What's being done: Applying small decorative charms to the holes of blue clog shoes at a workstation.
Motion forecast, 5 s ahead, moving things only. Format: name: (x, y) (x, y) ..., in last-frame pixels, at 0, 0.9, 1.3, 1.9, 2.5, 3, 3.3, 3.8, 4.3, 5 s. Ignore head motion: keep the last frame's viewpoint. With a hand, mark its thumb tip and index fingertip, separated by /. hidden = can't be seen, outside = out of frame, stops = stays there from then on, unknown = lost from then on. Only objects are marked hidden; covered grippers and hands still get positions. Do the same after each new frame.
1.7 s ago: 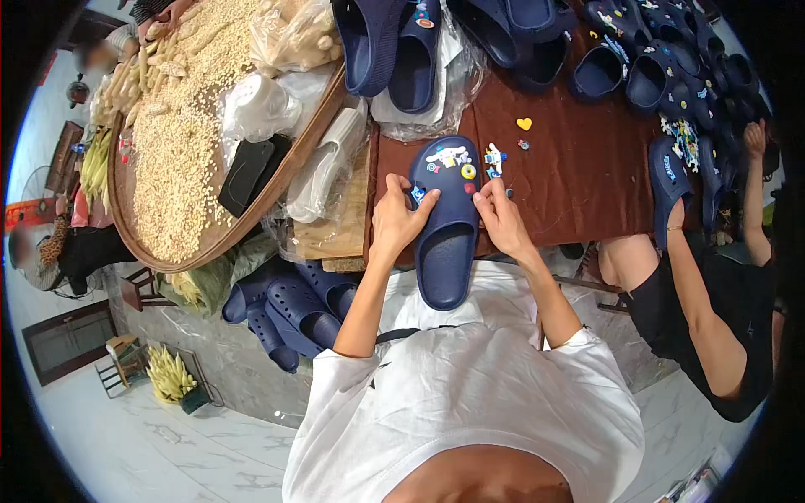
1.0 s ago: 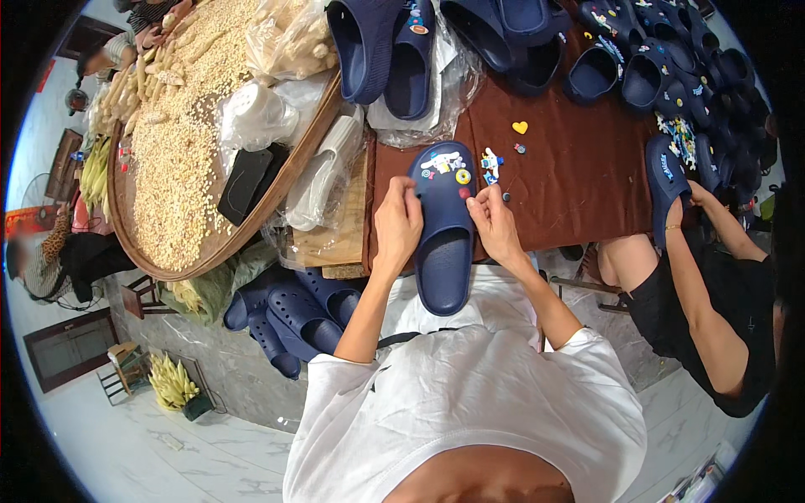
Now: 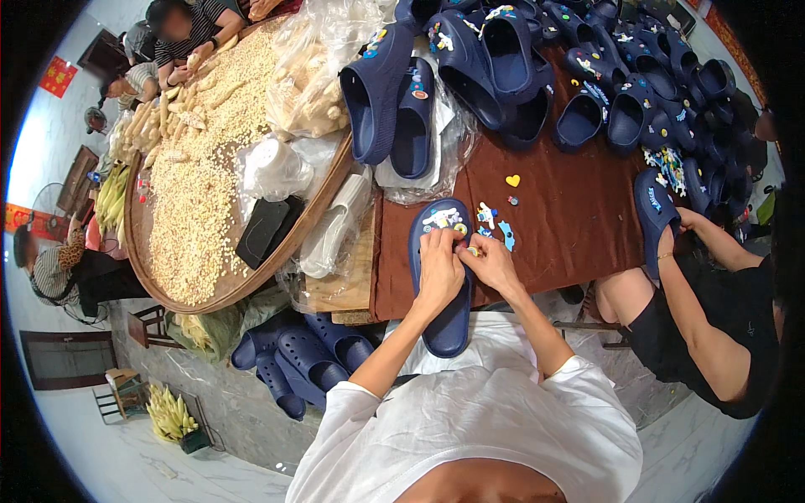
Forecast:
white cartoon dog charm: (443, 219) (443, 219) (443, 219) (442, 214) (438, 206) (446, 199) (490, 198) (503, 193) stops
yellow ring charm: (460, 229) (460, 229) (460, 227) (484, 212) hidden hidden hidden (483, 220) (483, 220) hidden
left hand: (449, 253)/(459, 236) (424, 239)/(426, 223) (441, 231)/(426, 208) (449, 223)/(431, 199) (429, 212)/(430, 203) (436, 203)/(437, 193) (484, 202)/(482, 188) (437, 233)/(421, 214) (434, 224)/(420, 215) (423, 224)/(423, 223)
right hand: (458, 251)/(471, 254) (478, 225)/(499, 223) (451, 228)/(474, 229) (481, 218)/(494, 212) (452, 218)/(459, 206) (467, 222)/(469, 213) (480, 238)/(484, 234) (455, 241)/(475, 246) (469, 229)/(477, 237) (447, 220)/(473, 214)

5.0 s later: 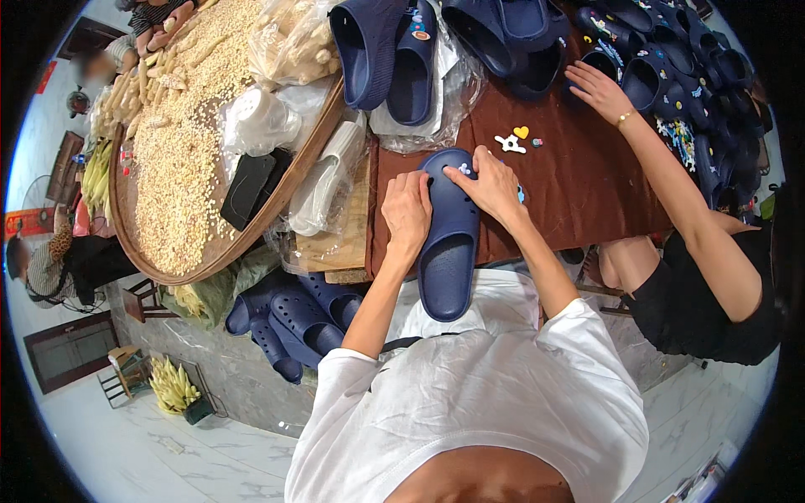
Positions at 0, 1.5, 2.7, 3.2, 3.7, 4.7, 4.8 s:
navy blue clog: (448, 233) (447, 232) (284, 345) (285, 340) (273, 341) stops
navy blue clog: (366, 45) (366, 45) (366, 45) (366, 45) (368, 38) (452, 232) (456, 236)
left hand: (423, 176)/(422, 175) (469, 249)/(461, 212) (280, 366)/(265, 353) (280, 362)/(268, 349) (275, 360)/(259, 346) (443, 211)/(424, 188) (448, 210)/(424, 186)
right hand: (448, 172)/(477, 167) (486, 181)/(485, 162) (486, 190)/(480, 183) (455, 146)/(451, 138) (368, 80)/(388, 78) (471, 294)/(475, 285) (487, 271)/(490, 265)

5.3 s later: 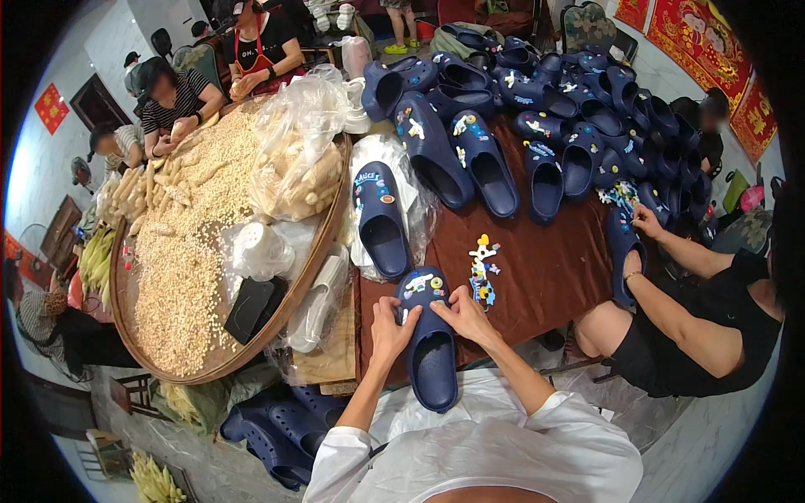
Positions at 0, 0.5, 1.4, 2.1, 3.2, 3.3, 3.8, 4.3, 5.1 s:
white cartoon dog charm: (418, 283) (418, 283) (418, 283) (418, 283) (420, 281) (412, 289) (424, 273) (472, 278) (472, 278)
yellow ring charm: (436, 283) (436, 283) (436, 283) (436, 283) (432, 282) (434, 281) (465, 265) stops
left hand: (419, 309)/(396, 302) (401, 315)/(405, 306) (425, 304)/(413, 304) (407, 288)/(400, 282) (418, 285)/(415, 278) (418, 287)/(416, 280) (427, 274)/(427, 264) (433, 276)/(428, 267) (401, 295)/(396, 292)
right hand: (431, 309)/(455, 300) (447, 301)/(451, 301) (454, 307)/(454, 291) (446, 292)/(464, 280) (430, 288)/(436, 278) (432, 287)/(439, 278) (477, 270)/(485, 266) (438, 305)/(455, 305) (469, 289)/(473, 292)

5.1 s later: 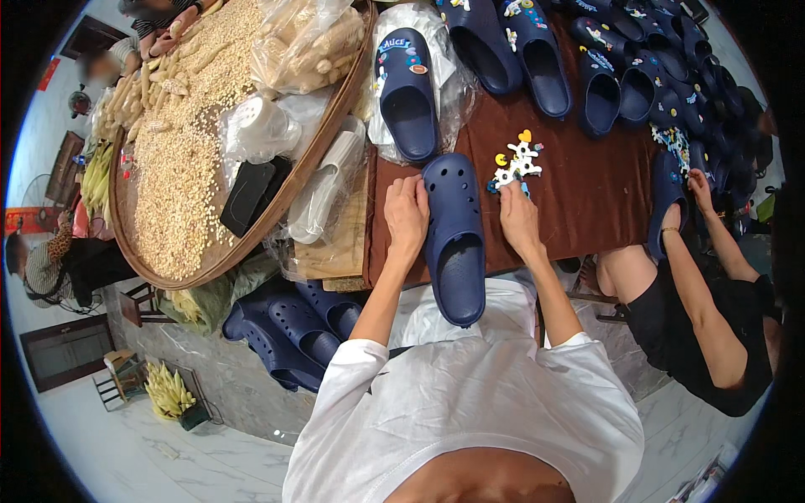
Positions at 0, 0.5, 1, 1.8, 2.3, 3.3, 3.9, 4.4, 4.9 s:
navy blue clog: (454, 238) (458, 237) (458, 237) (362, 277) (314, 322) (315, 315) stops
navy blue clog: (407, 94) (407, 94) (407, 94) (407, 94) (407, 94) (436, 151) (450, 231) stops
left hand: (425, 183)/(418, 178) (456, 165)/(451, 157) (506, 219)/(496, 190) (349, 321)/(340, 307) (310, 329)/(300, 313) (391, 256)/(394, 238) (438, 213)/(419, 194) (434, 212)/(422, 199) (419, 206)/(418, 201)
right hand: (503, 188)/(506, 192) (508, 209)/(516, 197) (508, 219)/(507, 212) (502, 216)/(501, 209) (497, 216)/(494, 208) (458, 183)/(468, 175) (476, 230)/(488, 230) (465, 200)/(478, 207) (475, 197)/(479, 205)

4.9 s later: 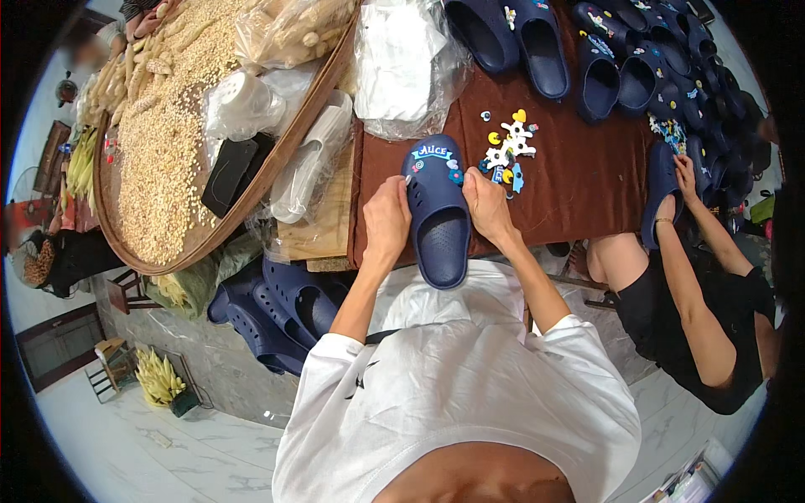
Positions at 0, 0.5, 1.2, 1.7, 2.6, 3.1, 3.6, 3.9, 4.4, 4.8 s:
blue Alice banner charm: (433, 152) (433, 152) (433, 152) (433, 152) (433, 152) (433, 152) (433, 152) (444, 158) (453, 155) (462, 155)
left hand: (406, 184)/(404, 179) (469, 158)/(467, 150) (431, 197)/(432, 180) (432, 203)/(431, 184) (432, 170)/(416, 165) (422, 168)/(417, 165) (428, 168)/(422, 157) stops
right hand: (465, 176)/(469, 185) (453, 191)/(466, 190) (445, 184)/(471, 198) (474, 174)/(493, 187) (470, 180)/(477, 189) (464, 172)/(490, 174) (456, 167)/(469, 171) (487, 162)/(490, 164) (440, 174)/(443, 156) (444, 166)/(453, 157)

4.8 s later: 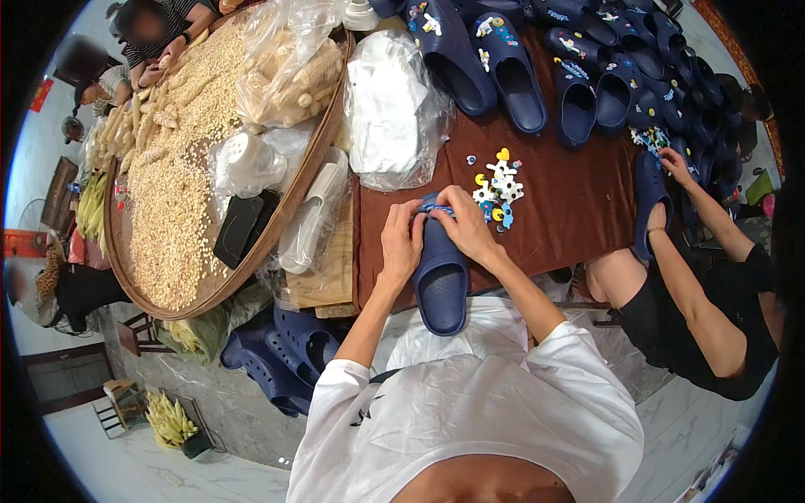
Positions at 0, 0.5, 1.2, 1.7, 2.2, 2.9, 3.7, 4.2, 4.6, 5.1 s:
navy blue clog: (440, 263) (436, 264) (436, 264) (421, 275) (282, 376) (287, 356) stops
navy blue clog: (452, 58) (452, 58) (452, 58) (452, 58) (452, 58) (452, 58) (448, 52) (468, 99) (434, 231) (434, 256)
blue Alice banner charm: (435, 209) (497, 197) hidden hidden hidden hidden hidden hidden hidden hidden
left hand: (420, 215)/(419, 207) (495, 214)/(497, 195) (474, 265)/(474, 248) (411, 280)/(417, 256) (273, 389)/(259, 371) (292, 356)/(286, 338) (418, 269)/(423, 258) (418, 269)/(424, 259) (396, 253)/(401, 242) (405, 247)/(404, 237)
right hand: (436, 212)/(444, 203) (505, 180)/(507, 168) (456, 153)/(453, 148) (464, 213)/(459, 202) (452, 246)/(446, 237) (451, 249)/(447, 241) (472, 107)/(494, 93) (495, 151)/(508, 146) (476, 293)/(479, 283) (472, 306)/(480, 299)

